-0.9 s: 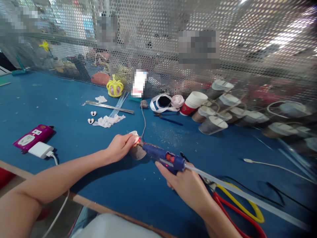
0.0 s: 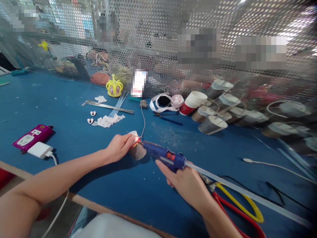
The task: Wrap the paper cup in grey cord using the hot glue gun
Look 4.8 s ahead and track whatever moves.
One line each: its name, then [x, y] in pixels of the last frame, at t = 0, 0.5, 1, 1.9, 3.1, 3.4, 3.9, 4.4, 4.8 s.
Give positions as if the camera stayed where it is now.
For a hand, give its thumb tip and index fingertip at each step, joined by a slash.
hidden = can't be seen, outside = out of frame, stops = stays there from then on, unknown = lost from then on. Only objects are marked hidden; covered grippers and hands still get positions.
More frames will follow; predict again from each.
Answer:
blue hot glue gun: [166, 157] [163, 161] [164, 159] [166, 156] [167, 158] [166, 157] [158, 163] [163, 157] [166, 152]
right hand: [163, 165]/[157, 165] [157, 161]/[156, 168] unknown

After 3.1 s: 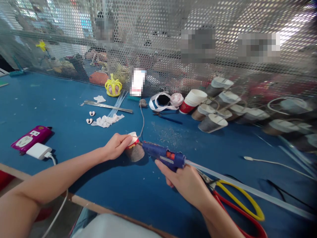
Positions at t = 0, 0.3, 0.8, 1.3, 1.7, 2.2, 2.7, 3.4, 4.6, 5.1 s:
paper cup partly wrapped in grey cord: [135, 149] [135, 149] [135, 147] [135, 148] [134, 149] [135, 148] [135, 149] [135, 146] [137, 149] [141, 155]
blue hot glue gun: [166, 157] [165, 157] [157, 163] [161, 156] [165, 152] [165, 152] [165, 153] [155, 165] [184, 137] [187, 141]
left hand: [131, 137]/[130, 148] [131, 137]/[131, 147] [132, 136]/[131, 147] [131, 136]/[131, 147] [131, 137]/[128, 149] [131, 137]/[128, 148] [131, 137]/[129, 148] [132, 135]/[132, 146] [135, 139]/[130, 149] [136, 148]/[128, 156]
right hand: [156, 161]/[168, 175] [157, 160]/[161, 169] [152, 165]/[157, 171] unknown

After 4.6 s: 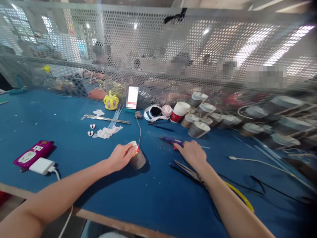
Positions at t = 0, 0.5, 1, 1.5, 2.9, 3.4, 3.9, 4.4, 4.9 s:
paper cup partly wrapped in grey cord: [137, 157] [142, 162] [142, 169] [141, 162] [142, 162] [142, 162] stops
left hand: [135, 148]/[131, 157] [137, 155]/[130, 163] [141, 157]/[138, 167] [137, 148]/[134, 157] [135, 152]/[128, 162] [132, 150]/[129, 162] [139, 148]/[137, 155] [139, 149]/[136, 157] [139, 152]/[135, 159]
right hand: [171, 142]/[181, 149] [145, 137]/[131, 145] [140, 154]/[138, 156] [148, 147]/[147, 150] [145, 147]/[145, 151] [145, 146]/[146, 155] [145, 148]/[145, 152] [145, 149]/[147, 155] [144, 150]/[146, 155]

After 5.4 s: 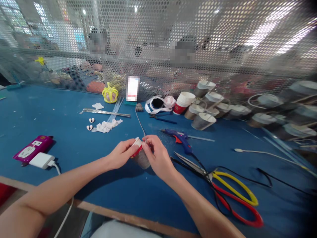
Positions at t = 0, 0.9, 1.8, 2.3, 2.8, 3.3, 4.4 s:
paper cup partly wrapped in grey cord: [140, 154] [139, 154] [143, 160] [145, 166] [142, 155] [142, 156] [150, 177]
blue hot glue gun: [181, 138] [181, 138] [181, 138] [181, 138] [180, 138] [182, 133] [162, 140]
grey cord: [140, 124] [140, 125] [142, 126] [137, 126] [143, 127] [143, 127] [142, 135]
left hand: [139, 145]/[136, 152] [140, 153]/[136, 152] [141, 159]/[140, 155] [142, 162]/[145, 157] [139, 151]/[141, 147] [143, 154]/[142, 152] [152, 175]/[146, 173]
right hand: [145, 143]/[146, 149] [144, 144]/[146, 150] [143, 134]/[143, 136] [136, 136]/[139, 143] [181, 142]/[182, 139] [174, 140]/[173, 143] [155, 148]/[150, 143]

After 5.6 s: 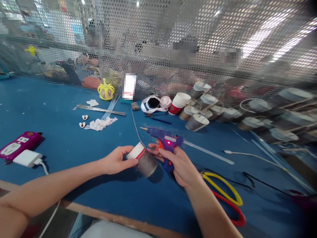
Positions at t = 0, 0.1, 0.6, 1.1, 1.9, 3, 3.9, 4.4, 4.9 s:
paper cup partly wrapped in grey cord: [144, 161] [144, 166] [143, 176] [136, 149] [134, 147] stops
blue hot glue gun: [167, 142] [163, 142] [159, 139] [170, 142] [161, 154] stops
grey cord: [137, 130] [137, 131] [138, 134] [132, 121] stops
left hand: [139, 161]/[140, 158] [141, 165]/[140, 163] [140, 173]/[148, 158] [133, 148]/[134, 137] stops
right hand: [157, 147]/[153, 143] [155, 148]/[151, 143] [152, 147]/[147, 141] [159, 149]/[157, 150] [154, 161]/[158, 164] [155, 159]/[156, 162] stops

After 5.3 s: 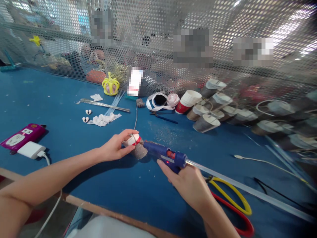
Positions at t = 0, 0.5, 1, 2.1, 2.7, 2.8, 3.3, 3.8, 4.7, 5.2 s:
right hand: [160, 159]/[161, 163] [160, 158]/[165, 167] [159, 158]/[165, 169] [160, 158]/[166, 168] [159, 161]/[163, 168] [159, 161]/[163, 168] [160, 159]/[166, 169] [160, 159]/[164, 167] [159, 162]/[163, 169] [160, 156]/[168, 167]

